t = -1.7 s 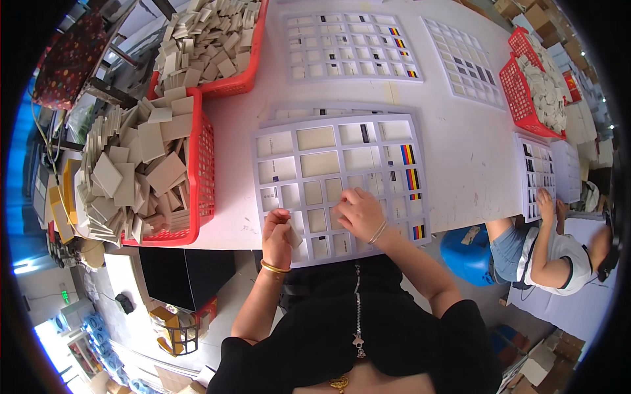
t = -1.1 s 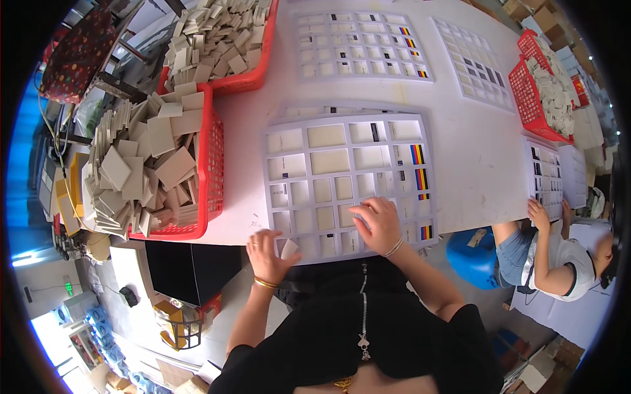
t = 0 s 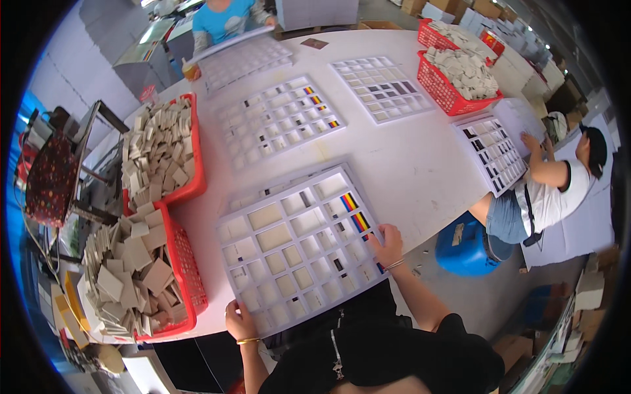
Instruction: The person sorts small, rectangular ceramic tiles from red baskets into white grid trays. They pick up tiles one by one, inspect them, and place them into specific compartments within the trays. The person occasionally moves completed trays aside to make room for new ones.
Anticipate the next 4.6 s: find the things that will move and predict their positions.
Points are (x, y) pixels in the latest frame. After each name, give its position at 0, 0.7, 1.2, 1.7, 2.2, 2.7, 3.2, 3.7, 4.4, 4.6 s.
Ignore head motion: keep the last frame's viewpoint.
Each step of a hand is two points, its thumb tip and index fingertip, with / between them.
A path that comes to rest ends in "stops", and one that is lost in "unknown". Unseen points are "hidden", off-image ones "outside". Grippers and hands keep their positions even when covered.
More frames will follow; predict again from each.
white grid tray with colored stripes: (299, 248) (427, 178) (438, 177) stops
large rectangular beige tile: hidden hidden hidden hidden hidden (300, 261) (300, 271) (269, 209) stops
large rectangular beige tile: hidden hidden hidden hidden hidden (305, 254) (334, 256) (354, 231) (298, 224) (287, 228)
left hand: (241, 303)/(238, 303) (356, 248)/(353, 235) (235, 270)/(239, 265) (140, 237)/(123, 227) (148, 253)/(139, 236) (287, 279)/(297, 262) (309, 282)/(295, 260) (265, 222)/(262, 204) (260, 227)/(266, 220) (255, 228)/(268, 222)
right hand: (369, 239)/(379, 227) (449, 181)/(464, 167) (348, 211)/(348, 201) (353, 224)/(352, 221) (333, 238)/(330, 235) (310, 250)/(302, 242) (328, 254)/(329, 244) (364, 219)/(356, 217) (312, 223)/(314, 209) (301, 223)/(303, 215)

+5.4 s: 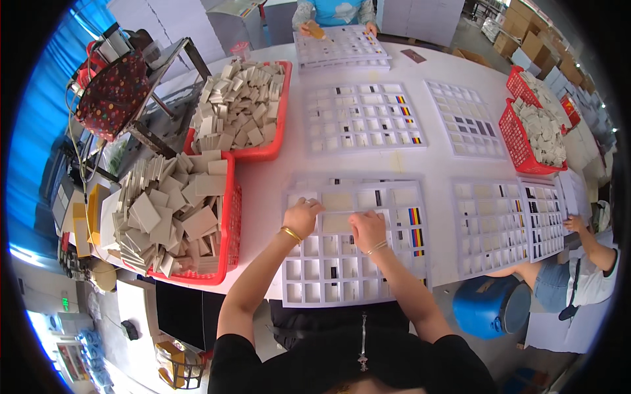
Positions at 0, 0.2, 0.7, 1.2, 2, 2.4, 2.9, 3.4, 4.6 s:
handful of small beige tiles: hidden hidden hidden hidden hidden (225, 111) (352, 235) (343, 248) (302, 264)
left hand: (312, 215)/(321, 210) (318, 212)/(324, 209) (339, 186)/(335, 171) (221, 131)/(210, 114) (234, 123)/(227, 111) (225, 117)/(212, 111) (345, 239)/(344, 226) (334, 247)/(339, 236) (288, 256)/(299, 250)
right hand: (355, 227)/(352, 221) (351, 226)/(347, 221) (346, 215)/(348, 212) (382, 241)/(384, 238) (371, 239)/(372, 235) (379, 236)/(377, 237) (368, 232)/(365, 222) (350, 248)/(349, 237) (334, 246)/(331, 239)

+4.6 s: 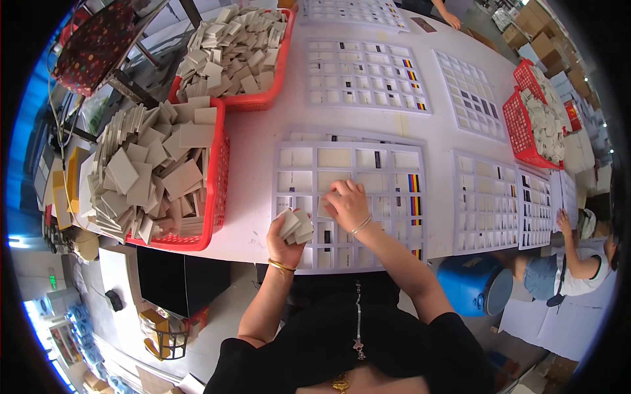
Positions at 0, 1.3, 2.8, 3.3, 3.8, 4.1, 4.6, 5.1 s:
white grid tray with black patches: (534, 208) (534, 208) (534, 208) (534, 208) (534, 208) (534, 208) (554, 204) (551, 207)
handful of small beige tiles: (295, 226) (325, 227) (325, 216) (341, 220) (330, 220) (367, 227) (357, 233) (355, 229)
left hand: (280, 216)/(292, 210) (318, 219)/(323, 210) (322, 202)/(333, 193) (340, 204)/(350, 196) (331, 200)/(335, 197) (370, 213)/(371, 211) (358, 214)/(364, 217) (358, 210)/(365, 207)
right hand: (329, 207)/(327, 200) (329, 225)/(339, 207) (380, 225)/(384, 219) (504, 252)/(506, 254) (508, 245)/(506, 245) (507, 243)/(505, 244) (555, 244)/(553, 238) (547, 244)/(542, 241)

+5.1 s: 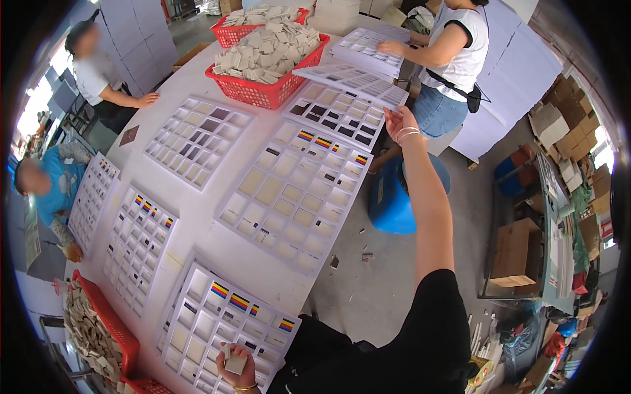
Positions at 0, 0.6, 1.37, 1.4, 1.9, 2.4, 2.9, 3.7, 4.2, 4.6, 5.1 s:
white grid tray with black patches: (351, 84) (349, 102) (341, 105) stops
handful of small beige tiles: (235, 361) (236, 361) (239, 359) (239, 358) (240, 361) (235, 365) (243, 383) outside outside (230, 393) (243, 382)
small square beige tile: hidden hidden hidden hidden hidden hidden hidden (215, 343) (238, 371) (236, 373) (233, 375)
left hand: (219, 352)/(221, 343) (220, 351)/(222, 342) (224, 350)/(225, 340) (225, 349)/(226, 339) (225, 352)/(227, 341) (218, 358)/(220, 348) (226, 377)/(228, 367) outside outside (217, 393)/(218, 389) (224, 378)/(230, 372)
right hand: (396, 106)/(389, 110) (376, 142)/(376, 146) (374, 154)/(370, 161) (375, 158)/(369, 164) (375, 162)/(379, 158) (285, 78)/(292, 50) (222, 366)/(217, 360) (217, 344)/(208, 336) (239, 369)/(230, 368) (236, 371)/(229, 370) (239, 386)/(226, 379)

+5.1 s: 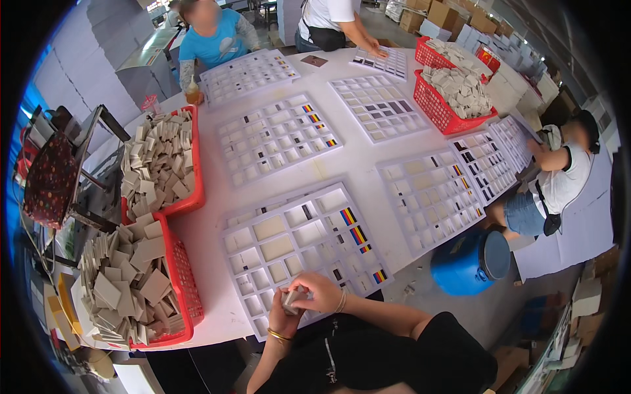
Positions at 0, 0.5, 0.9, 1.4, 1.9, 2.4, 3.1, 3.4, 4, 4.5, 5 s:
white grid tray with colored stripes: (303, 258) (303, 258) (303, 258) (303, 258) (303, 258) (303, 258) (303, 258) (304, 259) (303, 261) (375, 211) (430, 199)
large rectangular beige tile: (269, 228) (269, 228) (269, 228) (269, 228) (269, 228) (269, 228) (269, 226) (271, 224) (269, 214) (356, 151) (421, 170)
large rectangular beige tile: (277, 247) (277, 247) (277, 247) (277, 247) (277, 247) (277, 247) (275, 247) (277, 243) (277, 236) (361, 177) (427, 184)
handful of small beige tiles: (291, 303) (263, 305) (266, 303) (264, 308) hidden hidden hidden hidden hidden hidden (335, 273)
small square beige tile: (288, 292) (287, 292) (287, 292) (287, 292) (287, 292) (287, 292) (288, 291) (289, 291) (284, 289) (344, 240) hidden
small square beige tile: (293, 296) (306, 284) (305, 286) (305, 286) (304, 285) (304, 285) (305, 284) (306, 283) (305, 280) (369, 234) hidden
left hand: (276, 289)/(288, 287) (249, 299)/(254, 292) (248, 297)/(258, 291) (249, 298)/(254, 299) (291, 312)/(293, 297) (243, 301)/(236, 292) (233, 307)/(229, 302) (239, 308)/(235, 300) (227, 312)/(222, 297) (306, 256)/(297, 239) (343, 261)/(343, 255)
right hand: (296, 302)/(291, 288) (310, 280)/(307, 273) (308, 281)/(304, 276) (302, 293)/(297, 279) (301, 289)/(300, 273) (330, 267)/(334, 245) (378, 262)/(384, 252) (386, 259)/(388, 252) (404, 256)/(393, 252) (465, 220)/(458, 218) (451, 218)/(464, 207)

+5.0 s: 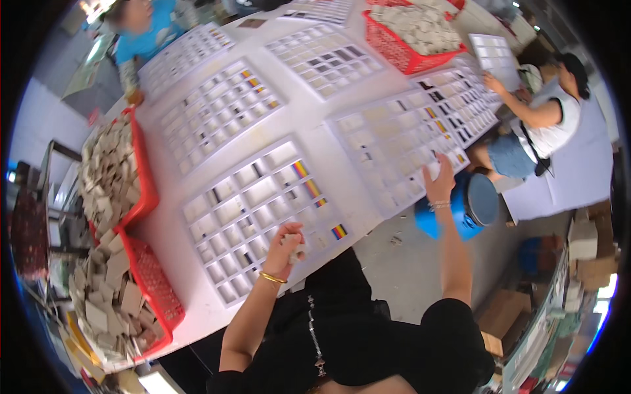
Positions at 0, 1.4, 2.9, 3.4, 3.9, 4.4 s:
large rectangular beige tile: hidden hidden (263, 258) (233, 206) stops
large rectangular beige tile: hidden hidden (266, 252) (275, 181) (239, 179) (226, 193)
left hand: (300, 234)/(301, 227) (117, 244)/(112, 238) (247, 268)/(239, 256) (221, 208)/(215, 206) (226, 219)/(225, 210) (229, 221)/(231, 216)
right hand: (424, 168)/(438, 155) (300, 223)/(298, 216) (274, 249)/(270, 238) (285, 181)/(287, 168) (248, 173)/(248, 165) (234, 182)/(232, 176)

